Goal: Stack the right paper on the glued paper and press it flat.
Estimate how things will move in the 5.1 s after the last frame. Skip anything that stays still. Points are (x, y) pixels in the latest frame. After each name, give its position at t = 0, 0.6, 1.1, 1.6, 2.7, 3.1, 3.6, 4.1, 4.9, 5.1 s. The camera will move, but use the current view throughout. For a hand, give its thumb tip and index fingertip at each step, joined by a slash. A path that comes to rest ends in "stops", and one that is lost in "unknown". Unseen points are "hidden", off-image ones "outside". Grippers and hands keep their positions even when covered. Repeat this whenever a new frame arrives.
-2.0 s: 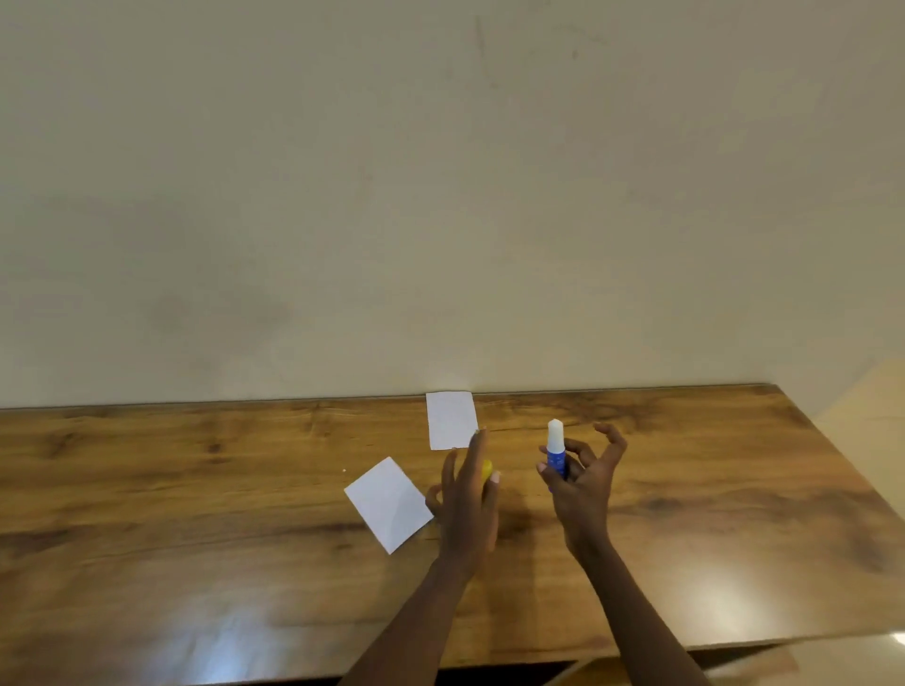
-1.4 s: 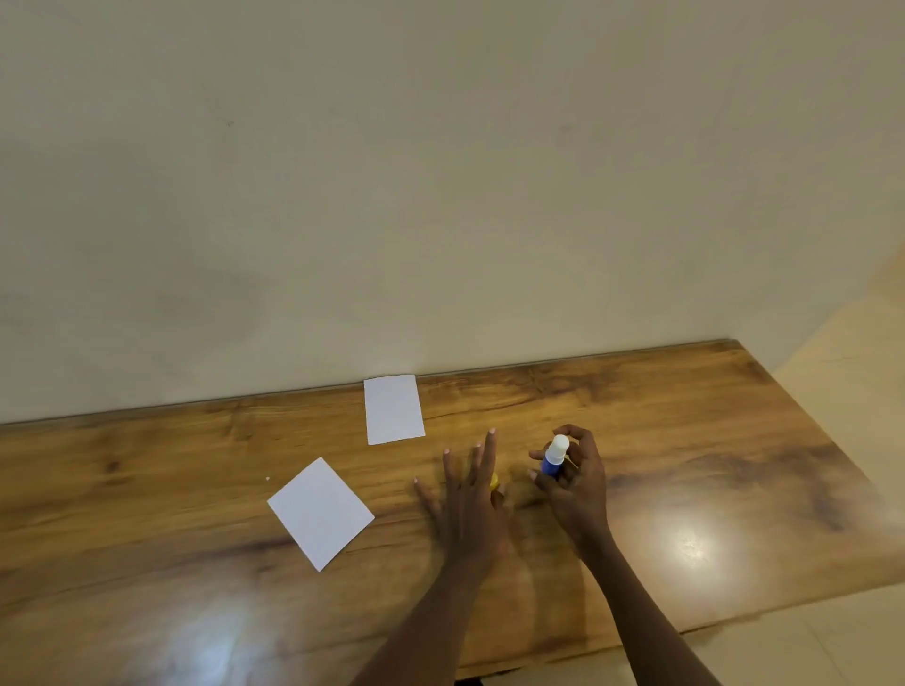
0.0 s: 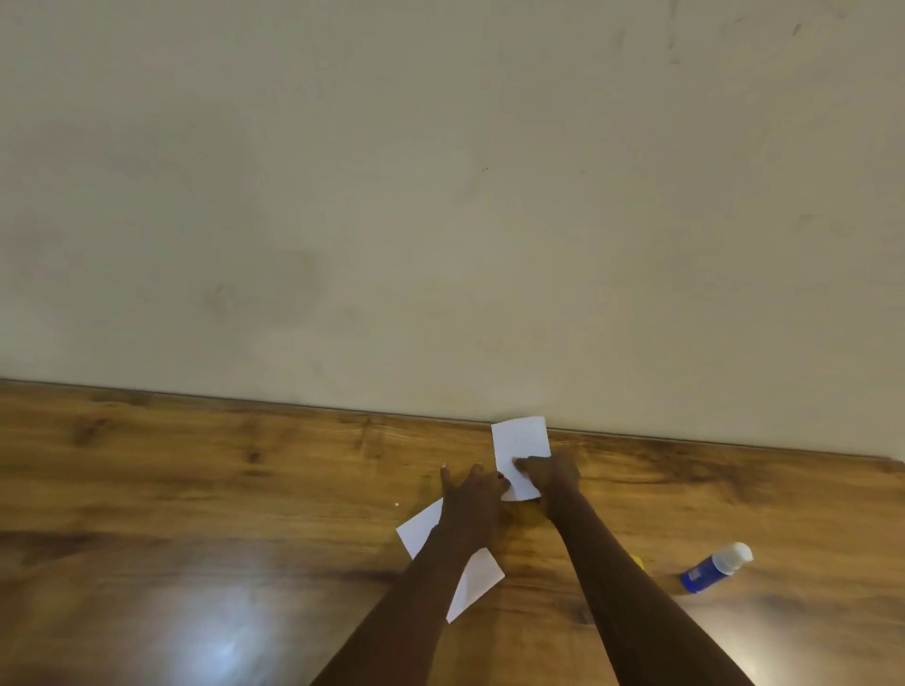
white paper sheet: (522, 457) (491, 530) (443, 545) (437, 557) (436, 558) (436, 558) (436, 558) (436, 558) (470, 541) (471, 544)
left hand: (506, 500)/(504, 475) (388, 551)/(394, 520) (391, 555)/(381, 507) (408, 550)/(382, 510) (410, 552)/(400, 530) (407, 555)/(398, 531) (411, 554)/(400, 530) (412, 555)/(400, 531) (398, 548)/(392, 510) (401, 550)/(394, 510)
right hand: (516, 457)/(539, 458) (511, 510)/(510, 497) (462, 517)/(466, 505) (458, 520)/(464, 504) (462, 596)/(451, 586) (426, 542)/(411, 511) (490, 577)/(482, 537) (442, 617)/(433, 594) (454, 542)/(456, 519) (462, 551)/(455, 530)

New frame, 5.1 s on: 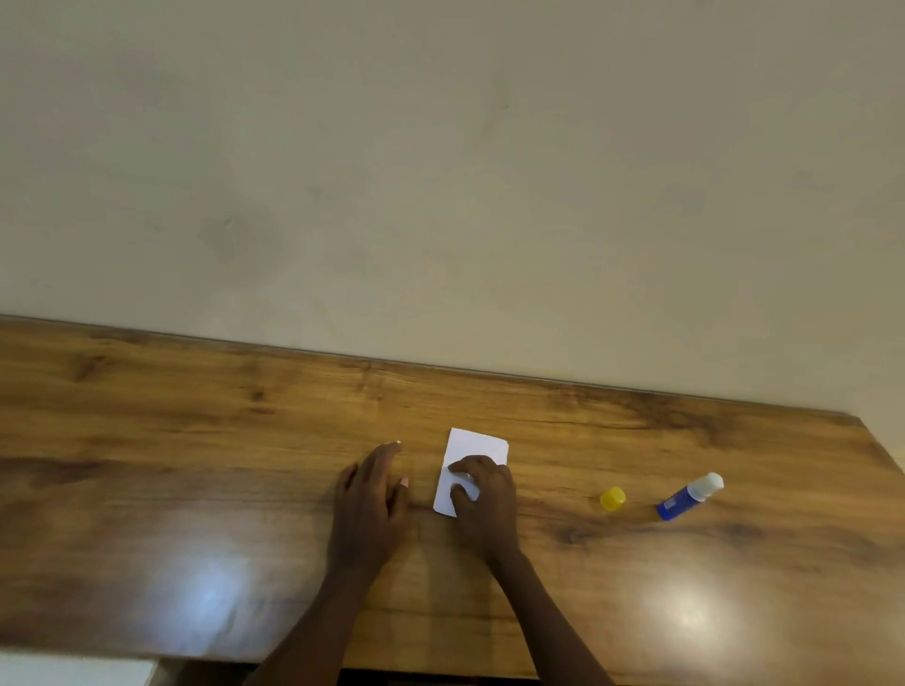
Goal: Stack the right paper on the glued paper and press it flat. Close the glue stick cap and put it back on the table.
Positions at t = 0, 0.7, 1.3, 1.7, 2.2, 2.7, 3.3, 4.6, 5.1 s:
blue glue stick: (687, 498) (687, 498) (681, 466) (672, 196) outside outside outside outside outside
yellow glue stick cap: (612, 498) (612, 498) (571, 441) (497, 159) outside outside outside outside outside
left hand: (403, 481)/(396, 445) (631, 530)/(600, 462) (593, 452)/(584, 431) (525, 162)/(513, 152) outside outside outside outside outside
right hand: (460, 483)/(453, 465) (680, 517)/(738, 487) (661, 478)/(667, 462) (646, 209)/(644, 232) outside outside/(599, 3) outside/(629, 21) (683, 26)/(672, 24) (698, 31)/(618, 52)

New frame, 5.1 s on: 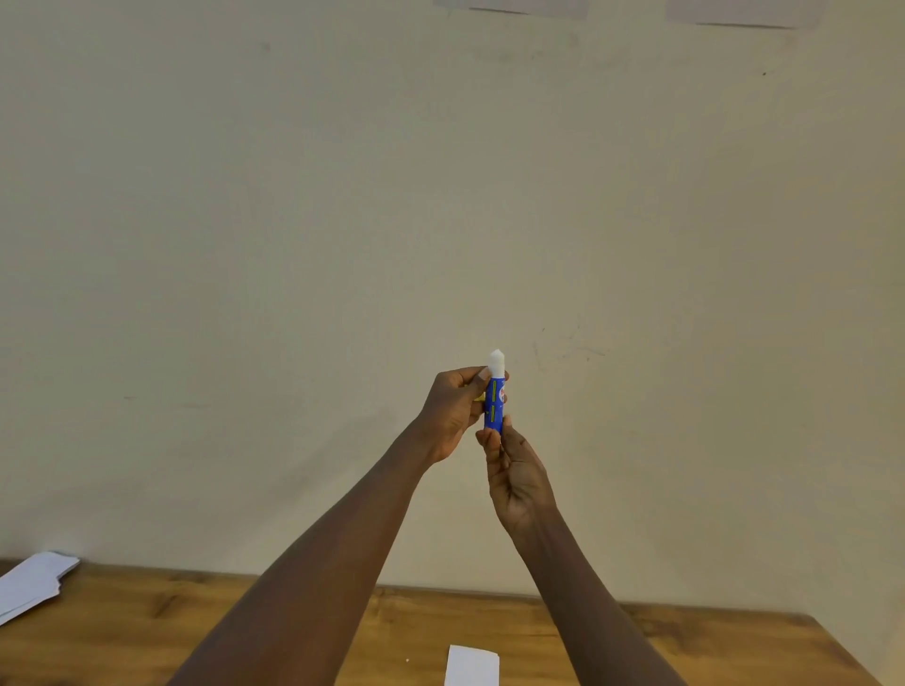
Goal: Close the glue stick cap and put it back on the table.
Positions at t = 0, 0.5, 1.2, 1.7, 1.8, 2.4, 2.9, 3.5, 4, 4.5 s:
blue glue stick: (495, 396) (493, 398) (496, 401) (496, 406) (498, 408) (495, 405) (502, 403) (489, 404) (494, 394) (495, 439)
yellow glue stick cap: (475, 400) (477, 404) (479, 404) (478, 407) (480, 408) (475, 406) (462, 379) (471, 368) (484, 366) (499, 412)
left hand: (487, 373)/(502, 375) (479, 379)/(493, 380) (483, 380)/(497, 380) (482, 383)/(497, 380) (484, 382)/(496, 380) (481, 379)/(494, 377) (458, 368)/(462, 350) (463, 360)/(476, 342) (476, 350)/(490, 331) (497, 403)/(515, 389)
right hand: (504, 418)/(485, 421) (496, 420)/(489, 420) (501, 428)/(496, 421) (505, 425)/(494, 422) (498, 433)/(506, 426) (495, 428)/(501, 425) (502, 431)/(509, 424) (496, 430)/(507, 425) (497, 423)/(509, 415) (485, 466)/(494, 461)

